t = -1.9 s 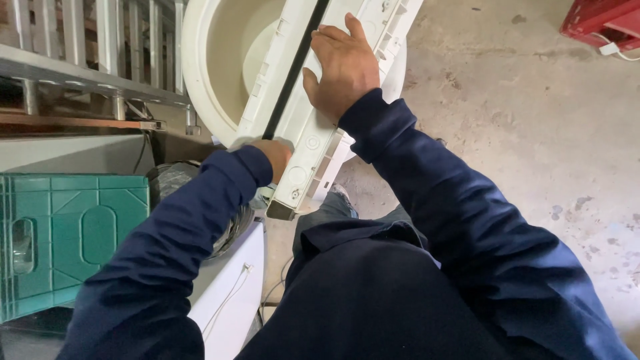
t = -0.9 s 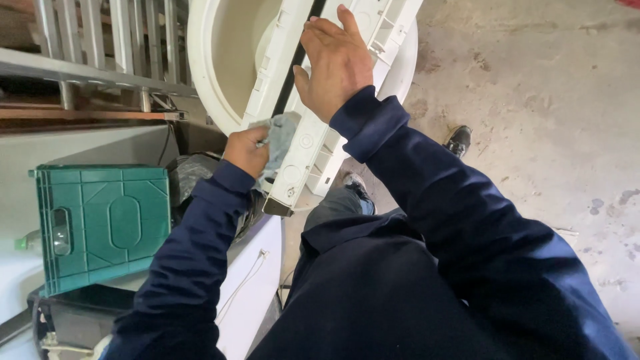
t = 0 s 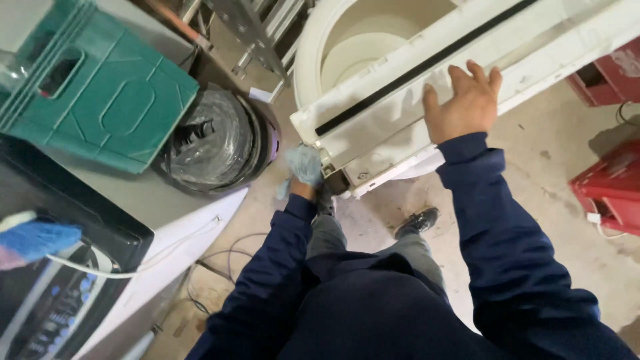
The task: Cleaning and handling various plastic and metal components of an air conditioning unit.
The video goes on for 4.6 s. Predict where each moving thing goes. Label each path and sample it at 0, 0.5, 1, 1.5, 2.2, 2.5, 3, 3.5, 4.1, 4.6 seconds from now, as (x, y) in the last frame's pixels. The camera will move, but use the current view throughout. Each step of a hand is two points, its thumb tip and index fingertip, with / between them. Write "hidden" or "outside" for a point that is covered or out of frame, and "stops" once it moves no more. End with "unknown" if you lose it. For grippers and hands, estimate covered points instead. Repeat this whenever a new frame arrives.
white plastic air conditioner housing: (470, 75) (440, 75) (447, 69) (450, 59) (451, 62) (448, 63) (448, 62) (453, 66) (461, 65) (476, 63)
light blue cleaning cloth: (303, 165) (298, 109) (295, 104) (308, 114) (304, 112) (307, 107) (294, 89) (303, 81) (305, 83) (309, 77)
left hand: (316, 171)/(316, 158) (318, 122)/(289, 102) (298, 114)/(288, 104) (316, 131)/(294, 96) (310, 126)/(297, 110) (316, 103)/(299, 104) (312, 88)/(299, 100) (334, 86)/(325, 80) (309, 70)/(312, 74) (372, 73)/(357, 72)
right hand: (431, 91)/(448, 71) (427, 86)/(442, 70) (426, 90)/(439, 77) (423, 84)/(438, 68) (427, 85)/(442, 71) (426, 82)/(439, 69) (426, 78)/(438, 67) (423, 84)/(437, 71) (430, 94)/(438, 86) (427, 92)/(437, 82)

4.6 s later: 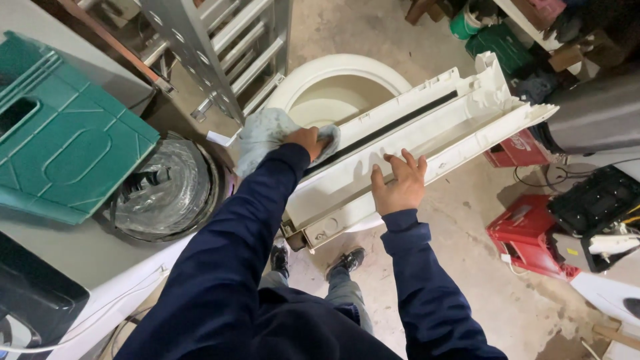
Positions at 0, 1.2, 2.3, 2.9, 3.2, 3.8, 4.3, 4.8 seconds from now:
white plastic air conditioner housing: (412, 150) (389, 144) (364, 161) (362, 159) (362, 162) (361, 155) (374, 172) (475, 250)
light blue cleaning cloth: (272, 138) (211, 167) (242, 195) (269, 216) (246, 245) (264, 235) (226, 316) outside
left hand: (328, 140)/(315, 137) (191, 178)/(197, 196) (240, 191)/(243, 187) (267, 209)/(264, 203) (272, 228)/(279, 218) (300, 265)/(285, 242) (222, 322)/(223, 313) outside
right hand: (376, 168)/(384, 161) (389, 175)/(402, 173) (391, 171)/(408, 158) (399, 167)/(418, 150) (399, 168)/(414, 157) (400, 164)/(412, 154) (404, 175)/(425, 167) outside/(496, 357)

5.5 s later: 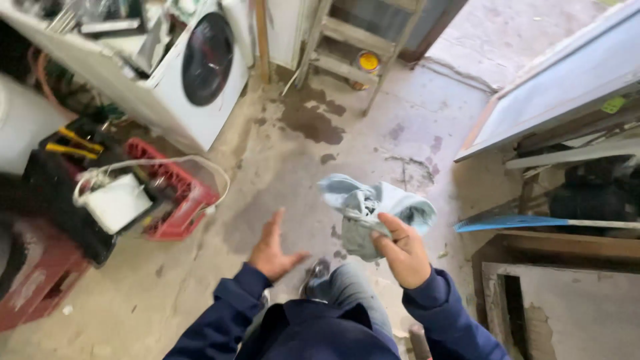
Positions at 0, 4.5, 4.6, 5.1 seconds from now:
light blue cleaning cloth: (374, 212) outside outside outside
left hand: (306, 250)/(279, 207) outside outside outside
right hand: (378, 233)/(377, 213) outside outside outside

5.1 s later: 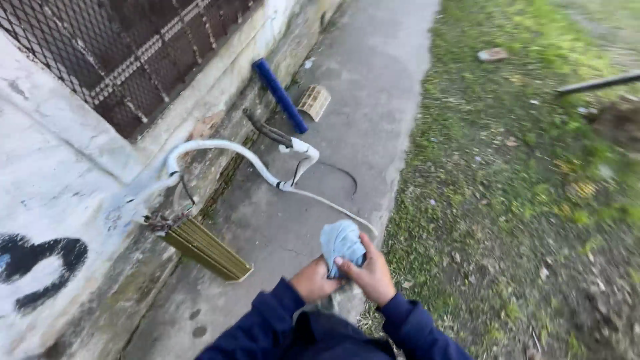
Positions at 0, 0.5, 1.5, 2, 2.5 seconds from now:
light blue cleaning cloth: (342, 247) (342, 107) (334, 100) (331, 98) (347, 92)
blue cylindrical blower wheel: (280, 96) (280, 96) (278, 101) (287, 102) (272, 25)
left hand: (342, 275)/(348, 249) (334, 122)/(331, 118) unknown
right hand: (336, 259)/(355, 229) (347, 78)/(344, 79) (260, 68)/(262, 55) (268, 69)/(264, 58) outside

